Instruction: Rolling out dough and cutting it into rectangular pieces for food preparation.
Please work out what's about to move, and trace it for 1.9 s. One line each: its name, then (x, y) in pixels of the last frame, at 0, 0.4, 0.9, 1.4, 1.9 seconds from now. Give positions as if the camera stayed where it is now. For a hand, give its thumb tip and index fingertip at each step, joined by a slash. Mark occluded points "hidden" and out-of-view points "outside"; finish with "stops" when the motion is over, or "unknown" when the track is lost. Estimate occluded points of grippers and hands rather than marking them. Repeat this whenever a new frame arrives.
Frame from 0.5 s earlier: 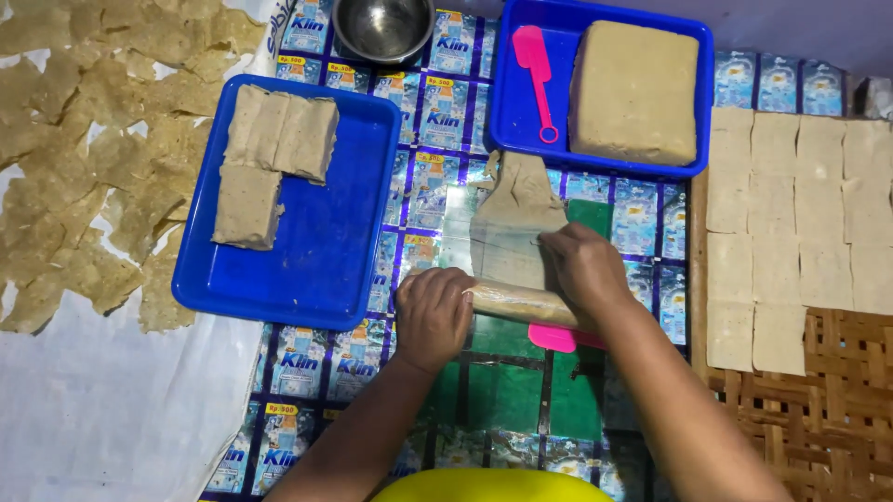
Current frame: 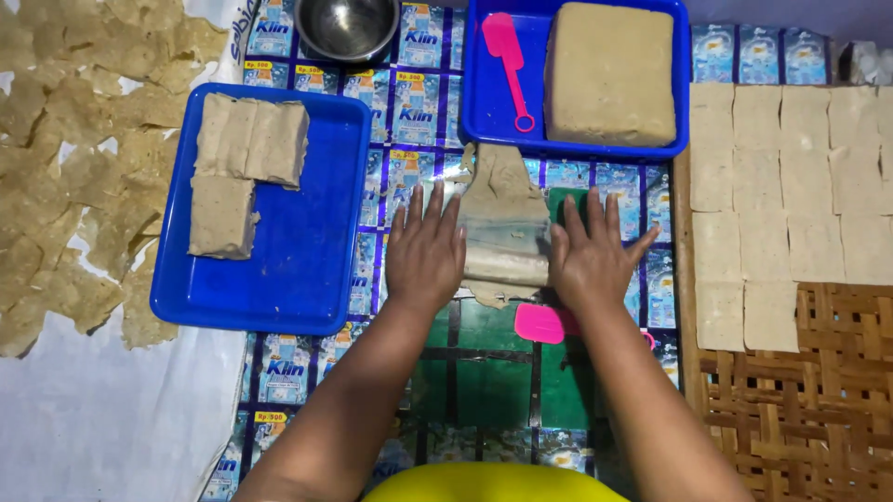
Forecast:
wooden rolling pin: (504, 266) (508, 216) (494, 276) (497, 230) (501, 228)
left hand: (464, 227)/(455, 191) (461, 152)/(443, 109) (451, 273)/(437, 230) (456, 195)/(441, 159) (460, 193)/(442, 154)
right hand: (556, 229)/(567, 202) (560, 142)/(574, 121) (537, 267)/(558, 227) (542, 199)/(557, 162) (538, 193)/(557, 151)

